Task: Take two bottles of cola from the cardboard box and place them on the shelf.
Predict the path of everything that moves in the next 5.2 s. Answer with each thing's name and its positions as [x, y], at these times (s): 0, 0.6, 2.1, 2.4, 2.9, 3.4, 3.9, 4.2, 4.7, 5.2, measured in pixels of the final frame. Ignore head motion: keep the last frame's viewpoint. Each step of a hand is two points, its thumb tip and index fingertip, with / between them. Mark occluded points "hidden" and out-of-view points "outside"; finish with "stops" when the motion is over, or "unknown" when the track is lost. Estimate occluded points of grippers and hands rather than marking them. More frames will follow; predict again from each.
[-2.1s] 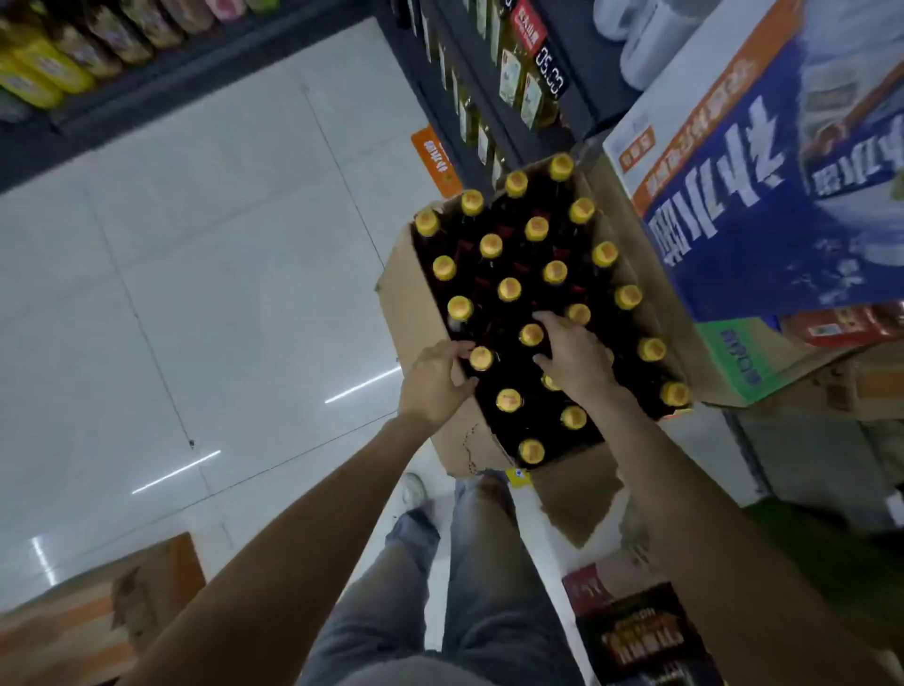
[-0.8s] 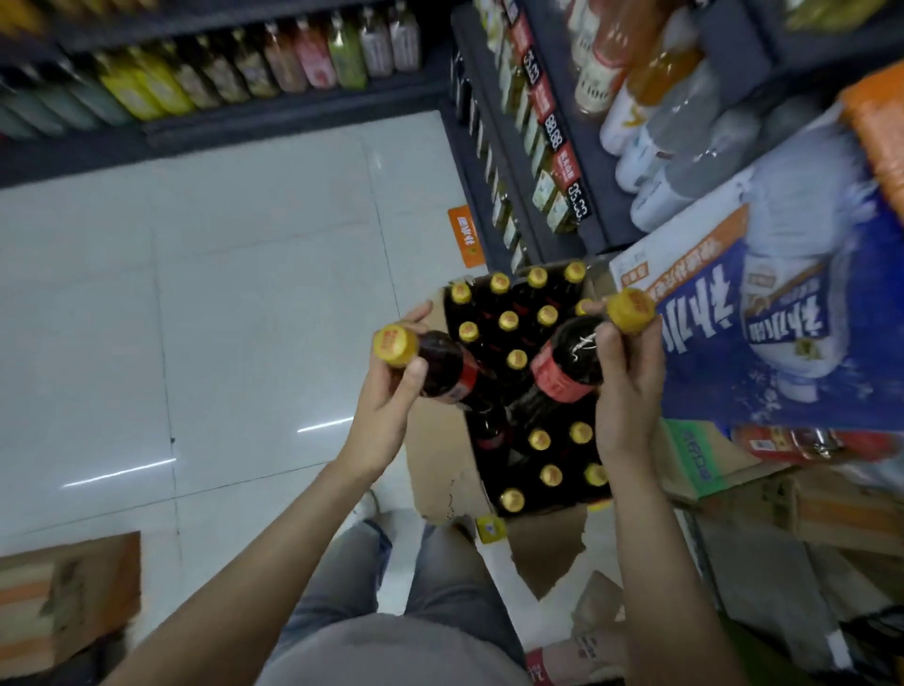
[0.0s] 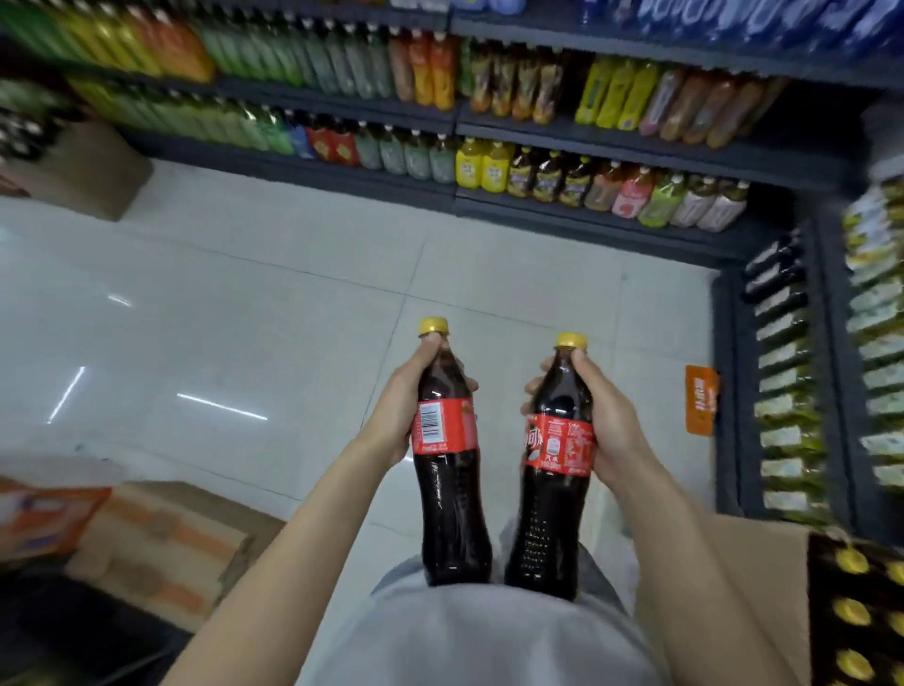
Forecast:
cola bottle with yellow cap: [448, 453] [368, 137] outside outside outside outside stops
cola bottle with yellow cap: [557, 460] [425, 138] outside outside outside outside stops
left hand: [446, 340]/[464, 373] [377, 97]/[374, 116] outside outside outside outside outside [390, 84]/[397, 89] [510, 261]/[516, 269] [714, 424]/[710, 429]
right hand: [572, 350]/[543, 366] [407, 122]/[408, 97] outside outside outside outside outside [433, 132]/[452, 129] [539, 401]/[552, 405] [701, 604]/[713, 615]

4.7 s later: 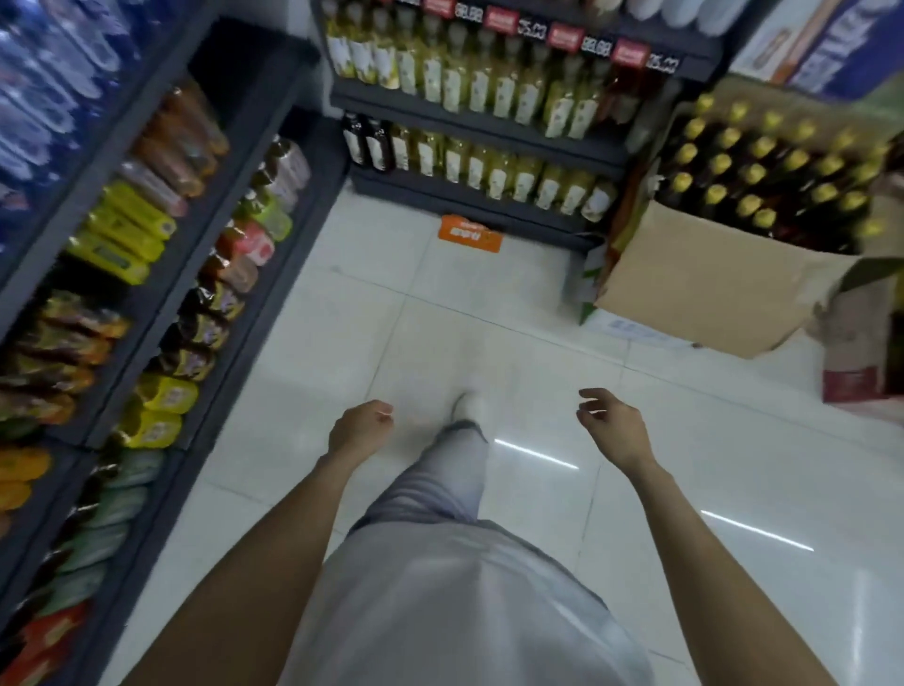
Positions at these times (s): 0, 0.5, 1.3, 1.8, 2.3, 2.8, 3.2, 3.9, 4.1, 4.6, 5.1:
cola bottle with yellow cap: [746, 211] [746, 211] [746, 211] [752, 216] [756, 212] [831, 109] [661, 270] outside outside hidden hidden
cola bottle with yellow cap: [763, 223] [763, 223] [763, 223] [804, 217] [819, 210] [895, 107] [697, 195] [80, 680] outside hidden hidden
left hand: [389, 416]/[393, 408] [585, 247]/[583, 251] [749, 224]/[723, 210] [754, 233]/[729, 212] [761, 228]/[730, 209] [842, 116]/[774, 123] [616, 248]/[613, 248] outside outside unknown
right hand: [583, 410]/[579, 395] [743, 299]/[741, 290] [771, 234]/[744, 214] [796, 234]/[807, 191] [799, 219]/[823, 189] [880, 115]/[875, 83] [678, 175]/[665, 171] outside outside unknown

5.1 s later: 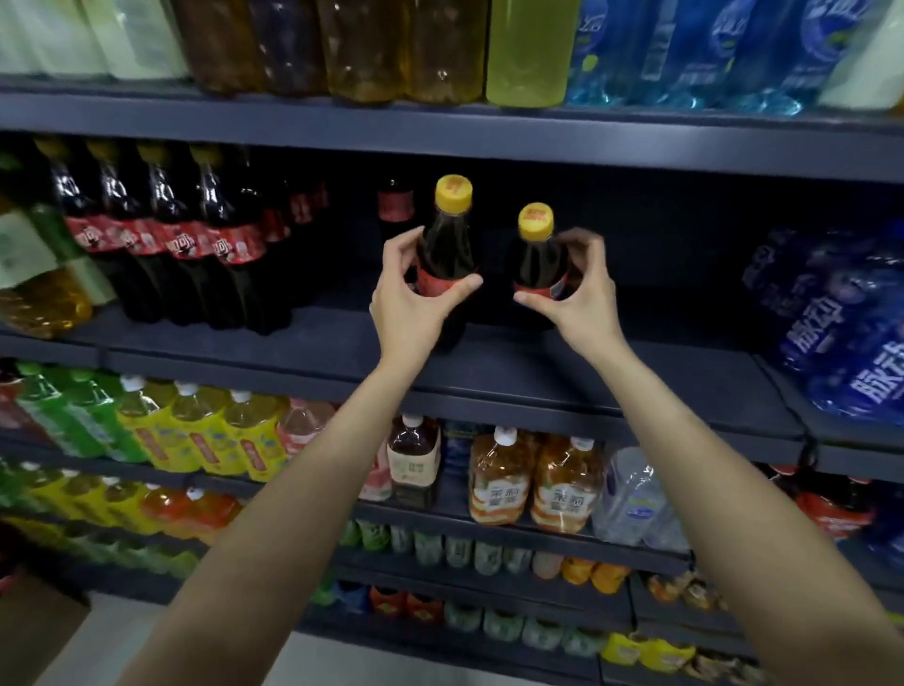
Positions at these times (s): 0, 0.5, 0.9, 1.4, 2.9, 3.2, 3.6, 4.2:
cola bottle with yellow cap: [446, 266] [422, 226] [432, 223] [422, 220] hidden hidden hidden hidden
cola bottle with yellow cap: [537, 276] [509, 216] [505, 205] [500, 211] hidden hidden hidden hidden
left hand: [479, 277]/[424, 235] [443, 212]/[392, 196] [452, 251]/[398, 197] [440, 257]/[394, 211] outside unknown
right hand: [515, 295]/[557, 239] [487, 217]/[524, 195] [480, 224]/[527, 190] [483, 247]/[519, 202] unknown

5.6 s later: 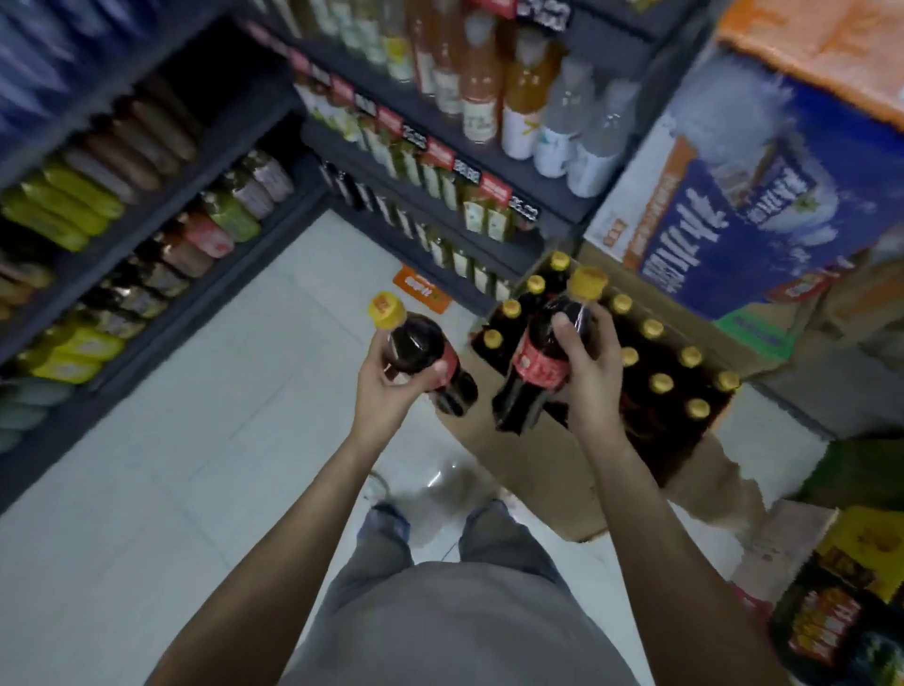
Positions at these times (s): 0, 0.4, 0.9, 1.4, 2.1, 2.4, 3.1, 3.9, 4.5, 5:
cola bottle with yellow cap: [425, 358] [44, 466] outside outside outside outside outside outside outside hidden
cola bottle with yellow cap: [544, 354] [163, 424] outside outside outside outside outside outside outside hidden
left hand: [446, 362]/[421, 330] [80, 441]/[49, 430] outside outside outside outside outside outside outside outside
right hand: [552, 315]/[562, 300] [128, 370]/[125, 354] outside outside outside outside outside outside outside outside

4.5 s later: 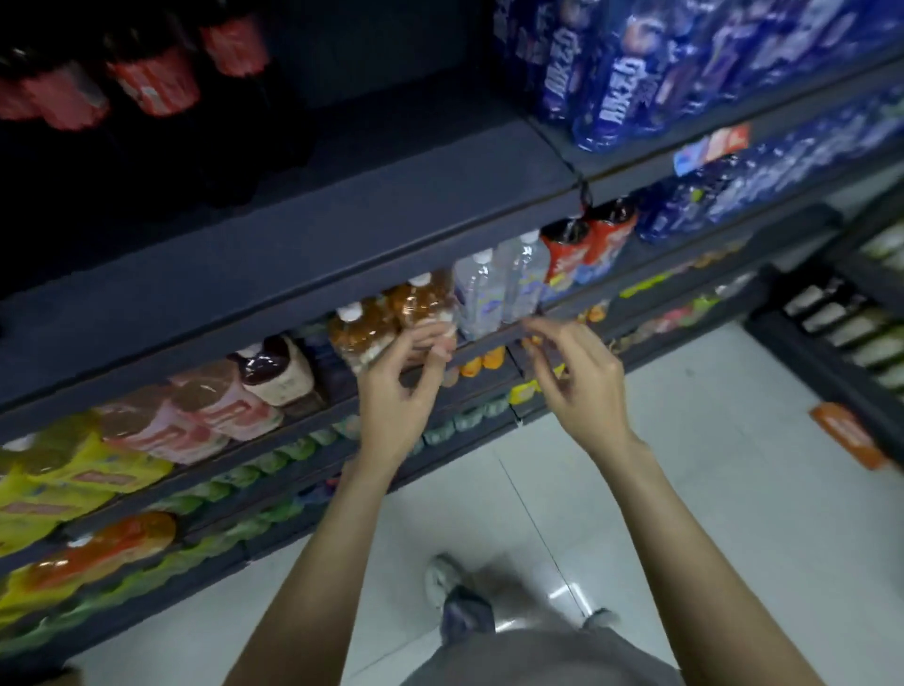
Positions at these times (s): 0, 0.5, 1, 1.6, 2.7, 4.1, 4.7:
cola bottle with yellow cap: hidden hidden hidden outside outside outside [746, 484]
cola bottle with yellow cap: hidden hidden hidden outside outside outside [680, 291]
left hand: [439, 343]/[450, 329] [821, 548]/[816, 535] outside outside outside outside [732, 407]/[611, 397]
right hand: [537, 344]/[526, 321] outside outside outside outside outside [760, 315]/[687, 249]

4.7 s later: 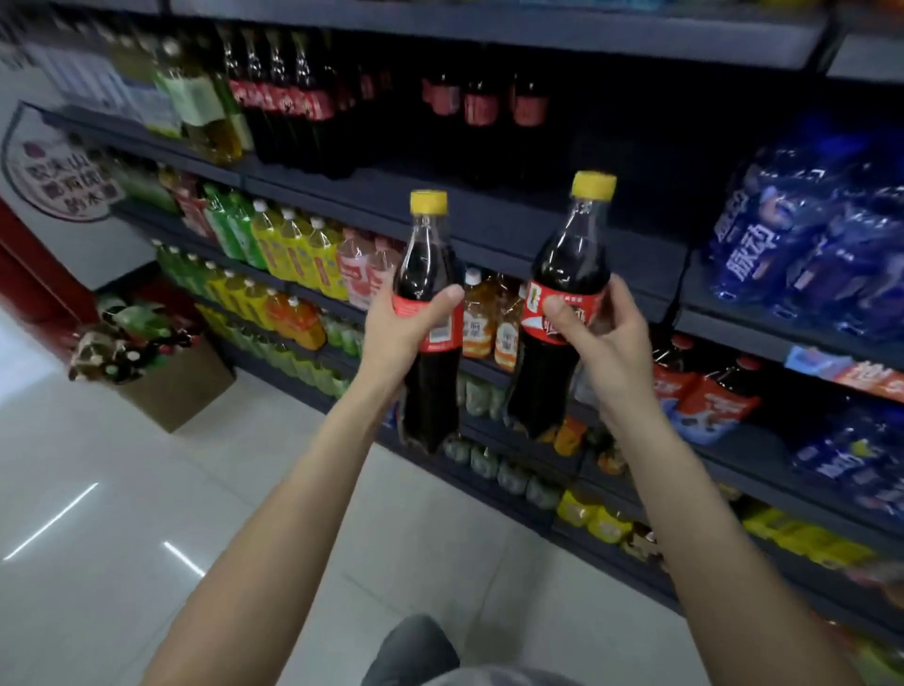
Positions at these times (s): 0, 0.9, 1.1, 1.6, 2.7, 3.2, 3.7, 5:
cola bottle with yellow cap: [429, 322] [502, 125] [508, 122] [512, 121] hidden hidden hidden hidden
cola bottle with yellow cap: [561, 308] [598, 125] [610, 117] [596, 111] hidden hidden hidden hidden
left hand: [460, 294]/[441, 278] [524, 111]/[495, 91] [528, 140]/[489, 96] [524, 160]/[491, 108] [568, 449]/[578, 452] outside unknown
right hand: [544, 304]/[565, 270] [557, 125]/[606, 93] [567, 114]/[618, 89] [558, 145]/[606, 97] [637, 577]/[655, 566] outside unknown

